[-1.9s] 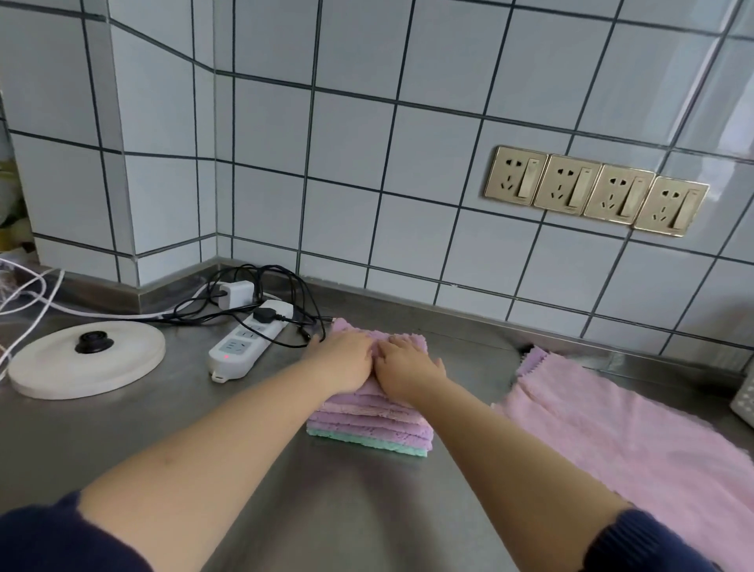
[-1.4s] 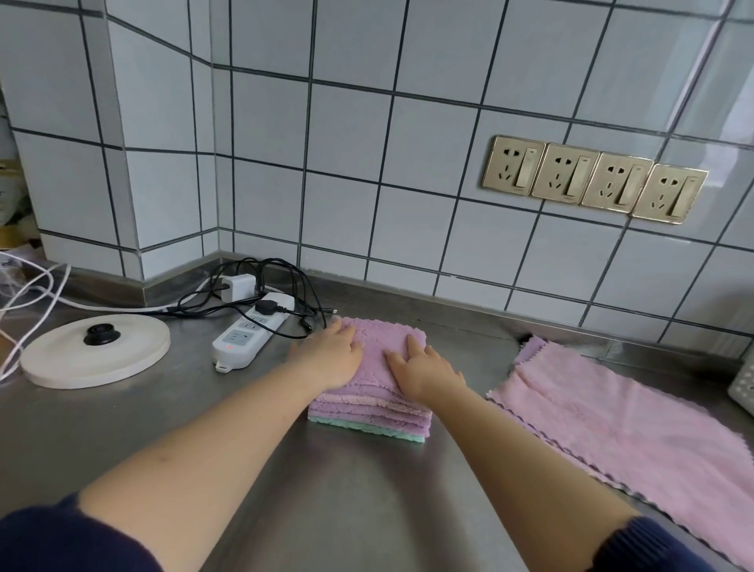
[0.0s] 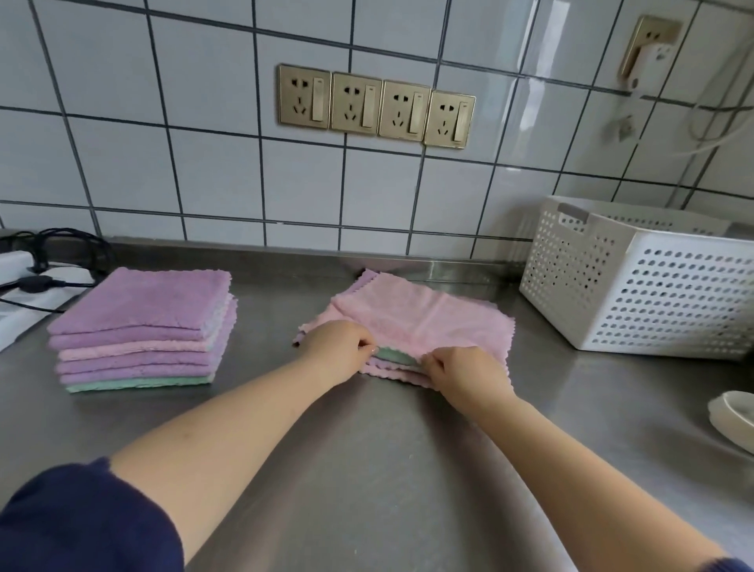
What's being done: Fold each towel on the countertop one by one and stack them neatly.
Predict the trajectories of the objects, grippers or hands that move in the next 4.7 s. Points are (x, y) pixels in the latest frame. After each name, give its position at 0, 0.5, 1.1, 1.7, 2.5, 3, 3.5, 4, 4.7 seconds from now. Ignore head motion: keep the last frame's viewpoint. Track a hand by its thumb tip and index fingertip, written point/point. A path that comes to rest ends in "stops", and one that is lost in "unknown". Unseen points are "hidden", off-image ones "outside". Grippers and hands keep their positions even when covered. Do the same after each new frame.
pink and green towel: (415, 321) (418, 321) (412, 335) (358, 550) (390, 486) (389, 475) (386, 474) (386, 474) (392, 472)
left hand: (363, 341)/(364, 358) (339, 342)/(357, 349) (321, 313)/(338, 306) (260, 496)/(278, 473) (265, 438)/(282, 383) (265, 440)/(275, 384) (300, 420)/(298, 359) (362, 455)/(349, 397) (363, 467)/(370, 427)
right hand: (428, 354)/(440, 377) (453, 369)/(440, 366) (498, 358)/(479, 358) (486, 493)/(529, 509) (508, 431)/(522, 441) (507, 428)/(516, 427) (486, 417)/(511, 383) (385, 459)/(403, 409) (442, 459)/(434, 428)

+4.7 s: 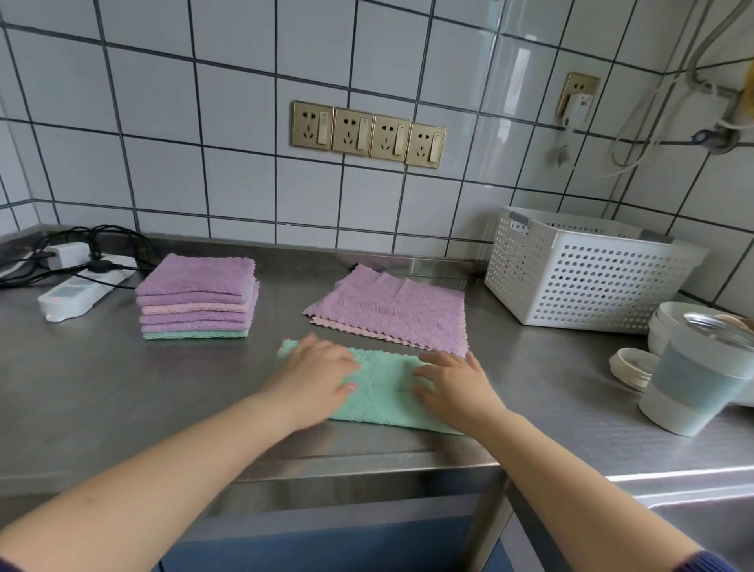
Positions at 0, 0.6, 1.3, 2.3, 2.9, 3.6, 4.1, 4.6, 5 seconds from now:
pink and green towel: (379, 386) (370, 392) (334, 431) (336, 367) (335, 368) (330, 372) (331, 367) (291, 307) (207, 245)
left hand: (360, 379)/(364, 359) (352, 443)/(362, 438) (274, 426)/(307, 415) (300, 361)/(304, 349) (295, 346)/(306, 335) (315, 362)/(301, 335) (313, 354)/(312, 326) (271, 304)/(281, 273) (186, 232)/(195, 217)
right hand: (414, 380)/(409, 366) (403, 359)/(375, 360) (392, 438)/(368, 425) (369, 358)/(368, 336) (368, 340)/(370, 322) (343, 363)/(360, 341) (358, 362)/(369, 342) (319, 318)/(332, 284) (238, 246)/(244, 236)

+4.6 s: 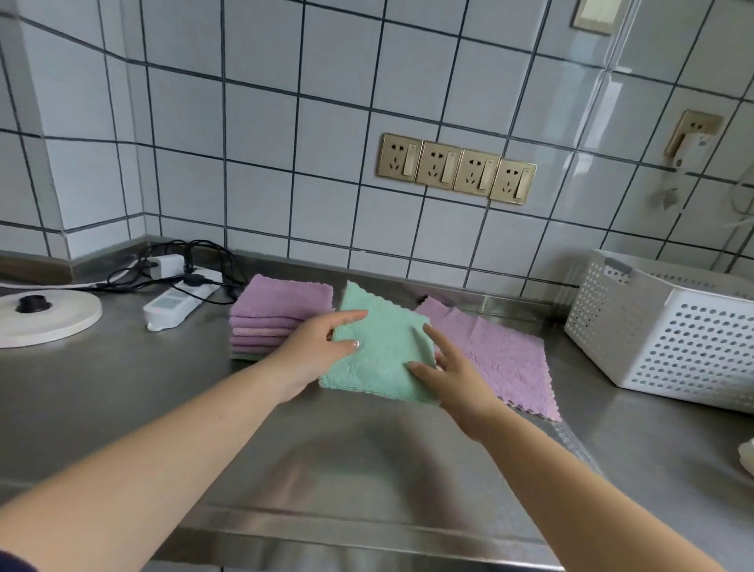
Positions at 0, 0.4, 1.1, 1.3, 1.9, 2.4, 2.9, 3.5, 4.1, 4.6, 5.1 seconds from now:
pink and green towel: (379, 347) (300, 274) (285, 291) stops
purple and gray towel: (497, 356) (497, 356) (497, 356) (497, 356) (497, 356) (497, 356) (497, 356) (477, 345) (482, 339) (479, 324) (473, 414)
left hand: (359, 342)/(371, 310) (282, 259)/(289, 244) (266, 286)/(267, 282) (271, 259)/(271, 274) (278, 294)/(271, 281) (253, 277)/(247, 300) (398, 322)/(402, 339) (458, 366)/(451, 370) (410, 336)/(426, 342) (416, 292)/(425, 291) (408, 407)/(406, 407)
right hand: (407, 362)/(419, 325) (328, 277)/(332, 266) (312, 288)/(312, 289) (312, 259)/(304, 269) (300, 299)/(311, 288) (363, 317)/(357, 326) (479, 374)/(476, 380) (485, 374)/(493, 386) (513, 379)/(501, 373) (557, 335)/(548, 327) (542, 430)/(554, 443)

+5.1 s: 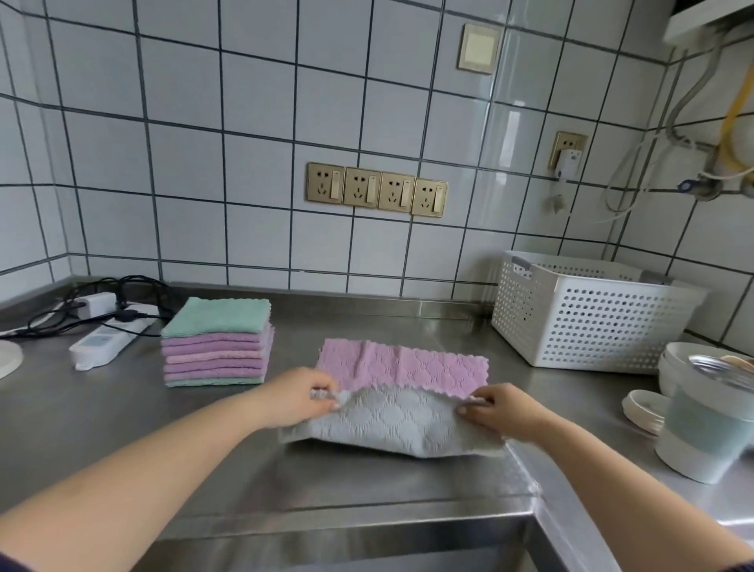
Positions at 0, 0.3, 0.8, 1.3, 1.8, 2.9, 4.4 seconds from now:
purple and gray towel: (398, 403) (393, 455) (391, 442) (395, 436) (382, 437) (385, 400) (396, 402)
left hand: (338, 405)/(336, 406) (319, 463)/(311, 467) (315, 402)/(314, 400) (323, 388)/(313, 382) (323, 398)/(330, 375) (327, 363)/(329, 355) (337, 354)/(329, 358)
right hand: (454, 408)/(467, 418) (456, 474)/(471, 483) (465, 419)/(488, 435) (472, 410)/(491, 424) (413, 406)/(413, 394) (415, 369)/(422, 371) (437, 380)/(450, 381)

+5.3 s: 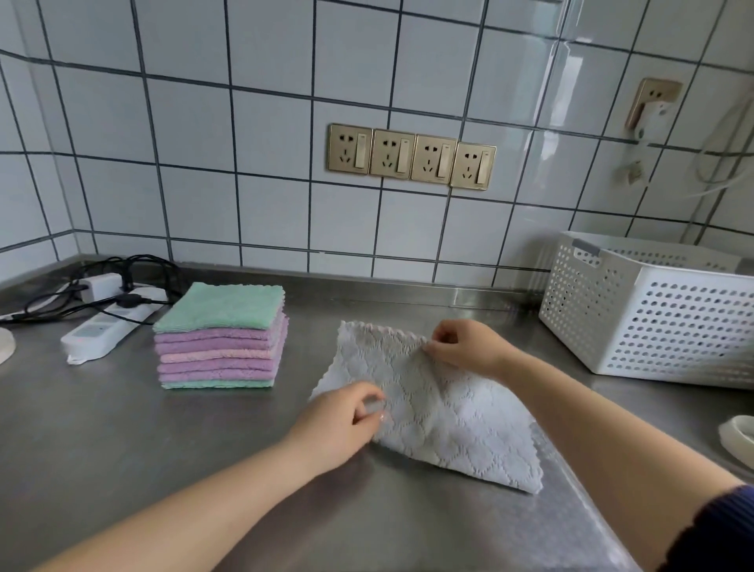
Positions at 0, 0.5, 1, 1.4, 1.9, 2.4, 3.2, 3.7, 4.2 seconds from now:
purple and gray towel: (430, 403) (413, 404) (386, 483) (389, 492) (386, 482) (403, 460) (385, 472) (385, 472) (385, 465)
left hand: (386, 410)/(390, 392) (364, 377)/(360, 327) (341, 466)/(356, 410) (316, 507)/(388, 482) (349, 440)/(349, 443) (363, 449)/(374, 402) (387, 443)/(395, 409) (349, 418)/(329, 409) (365, 427)/(367, 427)
right hand: (424, 344)/(434, 350) (435, 324)/(433, 330) (437, 448)/(421, 422) (463, 529)/(418, 481) (426, 494)/(424, 479) (445, 421)/(457, 436) (395, 451)/(390, 409) (411, 463)/(437, 424) (414, 462)/(438, 423)

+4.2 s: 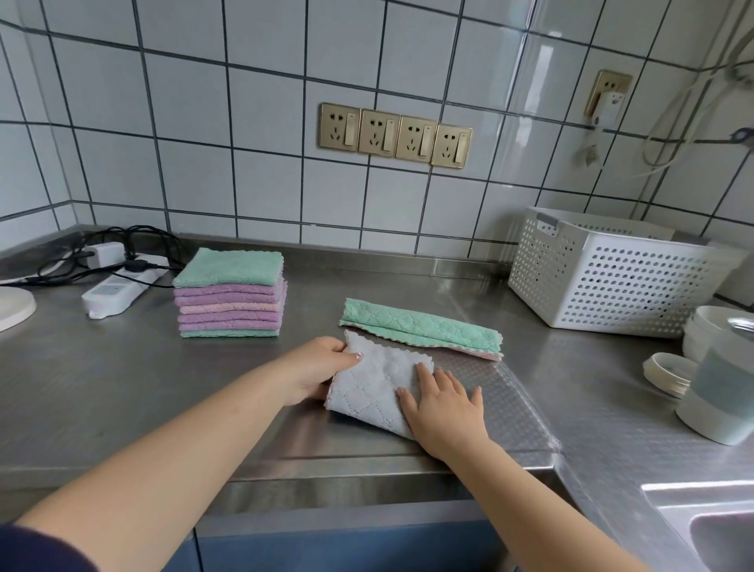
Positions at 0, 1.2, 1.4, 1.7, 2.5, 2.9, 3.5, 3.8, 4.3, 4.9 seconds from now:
purple and gray towel: (378, 384) (225, 242) (227, 254) (238, 257) stops
pink and green towel: (422, 328) (422, 328) (422, 328) (422, 328) (422, 328) (422, 328) (423, 315) (411, 343) (405, 333) (391, 304)
left hand: (361, 358)/(362, 360) (204, 227)/(211, 233) (206, 246)/(209, 255) (219, 225)/(224, 228) (238, 248)/(248, 246) (359, 317)/(370, 313) (367, 322)/(368, 324) (363, 318)/(365, 320) (349, 283)/(356, 281) (350, 270)/(355, 260)
right hand: (401, 384)/(420, 359) (258, 237)/(266, 234) (256, 253)/(262, 251) (260, 228)/(262, 227) (293, 271)/(292, 272) (425, 318)/(419, 321) (458, 335)/(454, 339) (455, 336)/(451, 335) (461, 290)/(457, 289) (424, 286)/(421, 275)

